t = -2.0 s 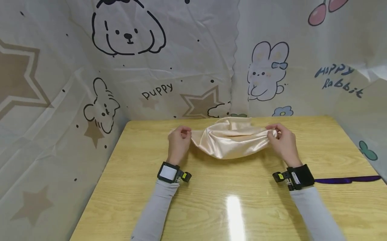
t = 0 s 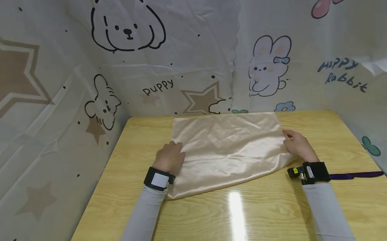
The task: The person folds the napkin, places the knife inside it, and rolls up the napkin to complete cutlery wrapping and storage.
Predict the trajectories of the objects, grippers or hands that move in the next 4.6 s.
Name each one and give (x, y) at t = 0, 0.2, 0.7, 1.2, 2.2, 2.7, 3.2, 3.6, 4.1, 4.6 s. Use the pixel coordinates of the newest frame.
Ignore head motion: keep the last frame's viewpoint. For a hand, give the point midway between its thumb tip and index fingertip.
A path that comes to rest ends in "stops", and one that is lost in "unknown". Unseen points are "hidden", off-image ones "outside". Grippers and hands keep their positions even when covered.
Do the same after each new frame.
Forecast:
peach satin napkin: (229, 151) (228, 150) (226, 150) (225, 152) (225, 166) (225, 166) (230, 169) (230, 173) stops
left hand: (179, 149) (179, 147) (162, 160) (161, 180) (153, 175) (153, 197) (154, 190) (161, 195) (161, 202) (172, 187)
right hand: (276, 134) (275, 136) (276, 152) (274, 147) (284, 173) (284, 171) (292, 170) (285, 188) (285, 193) (283, 195)

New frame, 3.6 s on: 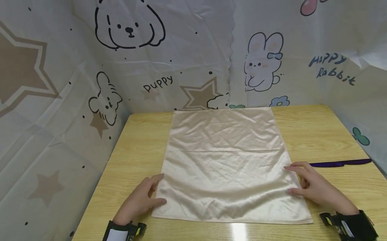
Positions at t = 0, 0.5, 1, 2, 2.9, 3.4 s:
left hand: (162, 185) (162, 191) (173, 177) (157, 180) (160, 185) (152, 176)
right hand: (279, 176) (279, 181) (277, 183) (242, 167) (236, 172) (174, 217)

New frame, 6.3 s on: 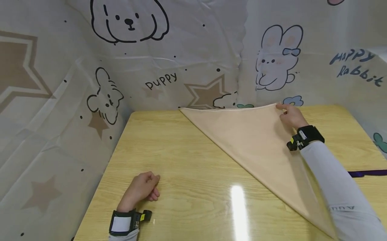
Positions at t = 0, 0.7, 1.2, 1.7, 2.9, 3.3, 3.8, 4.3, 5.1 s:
peach satin napkin: (260, 149) (260, 148) (260, 148) (261, 149) (261, 149) (261, 148) (258, 151) (248, 157) (225, 158)
left hand: (156, 179) (156, 179) (156, 179) (156, 178) (174, 139) (185, 122) (184, 125) (168, 129) (140, 164)
right hand: (271, 112) (273, 113) (273, 114) (276, 127) (295, 165) (307, 200) (306, 205) (302, 205) (300, 167)

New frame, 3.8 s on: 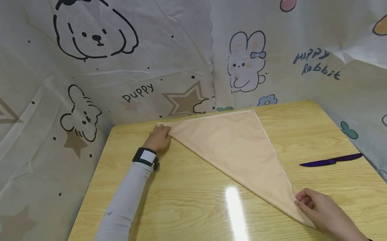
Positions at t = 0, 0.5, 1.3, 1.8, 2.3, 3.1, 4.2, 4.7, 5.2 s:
peach satin napkin: (239, 151) (230, 158) (208, 162) (206, 164) (205, 164) (206, 166) stops
purple knife: (333, 161) (333, 161) (333, 161) (333, 161) (333, 161) (333, 161) (325, 158) (293, 153) (218, 184)
left hand: (167, 133) (150, 139) (122, 178) (119, 186) (116, 188) (117, 189) (118, 187) stops
right hand: (287, 198) (282, 199) (277, 162) (281, 166) (286, 168) (293, 171) (331, 161) (297, 158) (224, 180)

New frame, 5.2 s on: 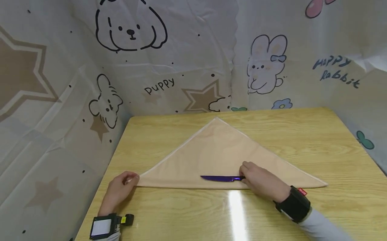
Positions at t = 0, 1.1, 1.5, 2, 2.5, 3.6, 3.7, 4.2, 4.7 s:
peach satin napkin: (220, 162) (220, 162) (219, 163) (219, 163) (220, 163) (232, 160) stops
purple knife: (230, 179) (242, 183) stops
left hand: (137, 172) (136, 173) (135, 174) (134, 175) (132, 174) (226, 173) (230, 176) (235, 182) (206, 156)
right hand: (236, 175) (275, 168) (307, 173) stops

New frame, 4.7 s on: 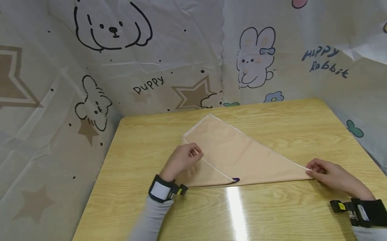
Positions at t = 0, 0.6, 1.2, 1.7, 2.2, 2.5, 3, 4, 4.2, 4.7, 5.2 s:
peach satin napkin: (226, 157) (223, 157) (207, 152) (207, 152) (208, 152) (208, 152) (209, 152) (210, 150) stops
left hand: (198, 155) (163, 153) (162, 152) (162, 152) (177, 162) (191, 184) (190, 183) (191, 173) stops
right hand: (296, 168) (274, 154) (196, 163) unknown

